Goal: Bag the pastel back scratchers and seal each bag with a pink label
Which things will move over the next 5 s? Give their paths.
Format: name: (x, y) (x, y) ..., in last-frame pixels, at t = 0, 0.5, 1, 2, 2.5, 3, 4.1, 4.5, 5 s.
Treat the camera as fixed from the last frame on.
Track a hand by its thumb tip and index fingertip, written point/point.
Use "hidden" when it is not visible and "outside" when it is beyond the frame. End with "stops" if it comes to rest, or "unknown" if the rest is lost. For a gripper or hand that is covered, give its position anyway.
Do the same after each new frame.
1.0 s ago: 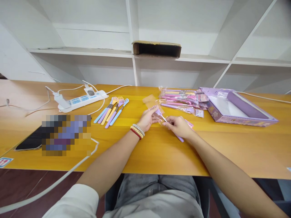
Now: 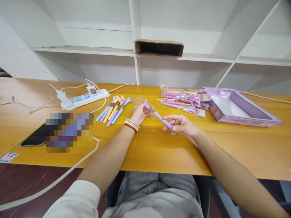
purple back scratcher: (159, 116) (156, 111) (156, 108) (159, 106) (161, 110) (161, 110) (158, 114) stops
clear plastic bag: (145, 106) (147, 105) (152, 102) (158, 103) (159, 108) (159, 109) (156, 111) stops
left hand: (147, 100)/(148, 104) (157, 106)/(157, 109) (163, 111)/(163, 113) (169, 117)/(169, 119) (166, 116)/(170, 119) (165, 116)/(168, 124) (158, 120)/(164, 119) (156, 119)/(163, 119) (158, 119)/(164, 119)
right hand: (172, 129)/(163, 119) (166, 124)/(164, 118) (165, 124)/(167, 122) (167, 124)/(165, 116) (167, 122)/(164, 115) (168, 122)/(166, 117) (173, 126)/(165, 123) (167, 139)/(163, 131) (166, 130)/(165, 131)

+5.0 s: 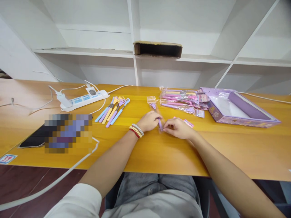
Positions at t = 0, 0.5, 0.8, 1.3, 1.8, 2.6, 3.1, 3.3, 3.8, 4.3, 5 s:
purple back scratcher: (157, 117) (159, 119) (160, 120) (159, 117) (166, 105) (170, 107) (170, 107) (169, 107) (169, 106) (170, 108) (172, 120)
clear plastic bag: (156, 113) (158, 116) (159, 116) (158, 114) (164, 101) (170, 102) (170, 102) (170, 102) (169, 101) (170, 103) (171, 119)
left hand: (157, 119)/(163, 120) (166, 129)/(166, 126) (164, 122)/(157, 121) (164, 125)/(158, 130) (166, 116)/(162, 119) (166, 122)/(162, 125) (166, 121)/(162, 124) (165, 121)/(162, 124) (166, 120)/(162, 124) (166, 121)/(163, 123) (168, 132)/(163, 133)
right hand: (165, 131)/(164, 132) (166, 129)/(166, 126) (167, 129)/(167, 126) (164, 128)/(165, 118) (167, 117)/(168, 122) (171, 125)/(169, 126) (171, 126)/(169, 127) (171, 126)/(169, 126) (172, 125)/(169, 125) (171, 124)/(169, 125) (169, 116)/(170, 121)

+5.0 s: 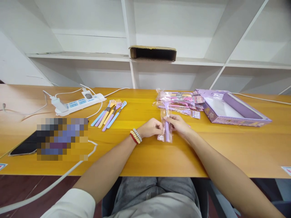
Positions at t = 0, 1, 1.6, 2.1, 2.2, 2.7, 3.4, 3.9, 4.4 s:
purple back scratcher: (167, 122) (156, 137) (157, 139) (157, 141) (157, 141) (157, 141) (155, 147) (148, 151) (147, 152)
clear plastic bag: (166, 121) (157, 138) (158, 141) (158, 142) (158, 142) (158, 142) (154, 147) (148, 150) (147, 152)
pink label: hidden hidden hidden (184, 123) (184, 122) (180, 116) (177, 113) (170, 116) (170, 114)
pink label: hidden (186, 134) (186, 134) (178, 125) (178, 123) (165, 114) stops
left hand: (165, 134)/(160, 135) (160, 124)/(159, 118) (161, 127)/(159, 117) (161, 124)/(157, 116) (158, 119)/(156, 116) (156, 120)/(154, 111) (159, 122)/(157, 111) (162, 127)/(165, 115) (163, 128)/(167, 115)
right hand: (165, 118)/(167, 123) (167, 123)/(171, 122) (169, 126)/(174, 120) (183, 135)/(190, 131) (183, 133)/(190, 129) (179, 120)/(181, 119) (177, 114)/(176, 114) (167, 118)/(166, 118) (170, 114)/(171, 119)

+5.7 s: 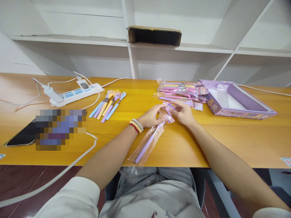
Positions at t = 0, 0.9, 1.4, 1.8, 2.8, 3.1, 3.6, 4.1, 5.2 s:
left hand: (165, 121)/(167, 106) (166, 121)/(167, 105) (166, 121)/(169, 107) (166, 120)/(169, 107) (165, 120)/(167, 107) (165, 120)/(167, 107) (165, 120)/(167, 106) (164, 120)/(167, 106) (161, 115)/(163, 103)
right hand: (169, 111)/(169, 103) (171, 109)/(171, 103) (170, 110)/(167, 105) (172, 109)/(167, 107) (172, 107)/(172, 107) (172, 108)/(169, 106) (174, 108)/(170, 104) (173, 107)/(173, 108) (170, 108)/(169, 110)

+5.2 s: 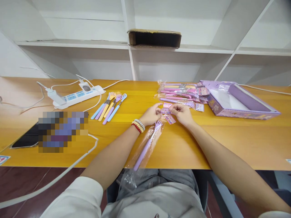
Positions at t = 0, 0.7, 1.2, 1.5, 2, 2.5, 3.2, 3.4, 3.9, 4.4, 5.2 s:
pink label: (166, 111) (166, 109) (166, 108) (165, 108) (166, 108) (165, 109) (164, 111) (164, 113) (162, 116) stops
right hand: (170, 109)/(170, 111) (171, 108)/(171, 111) (172, 107)/(172, 109) (171, 108)/(171, 110) (172, 108)/(172, 109) (170, 110)/(171, 111) (170, 111)/(169, 111) (169, 113)/(168, 111) (168, 117)/(165, 114) (167, 115)/(167, 109) (167, 115)/(167, 119)

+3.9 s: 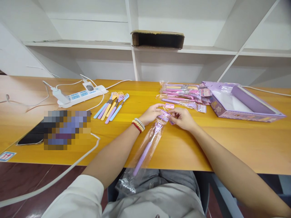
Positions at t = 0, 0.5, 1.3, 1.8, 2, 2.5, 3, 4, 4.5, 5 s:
purple back scratcher: (147, 150) (147, 149) (147, 149) (147, 150) (147, 150) (151, 144) (151, 146) (154, 147) (156, 147) (158, 146)
clear plastic bag: (145, 153) (145, 152) (145, 152) (145, 153) (145, 153) (151, 147) (150, 149) (153, 150) (154, 150) (156, 149)
left hand: (165, 113)/(167, 107) (164, 112)/(165, 106) (165, 113)/(167, 108) (167, 115)/(168, 110) (167, 114)/(168, 110) (164, 114)/(167, 110) (164, 114)/(167, 112) (164, 116)/(170, 113) (164, 116)/(170, 113) (165, 115)/(172, 110)
right hand: (170, 117)/(167, 115) (169, 116)/(169, 110) (169, 116)/(169, 119) (168, 115)/(168, 120) (169, 113)/(168, 117) (172, 113)/(168, 113) (172, 116)/(168, 114) (169, 117)/(170, 119) (171, 118)/(170, 120) (171, 117)/(169, 118)

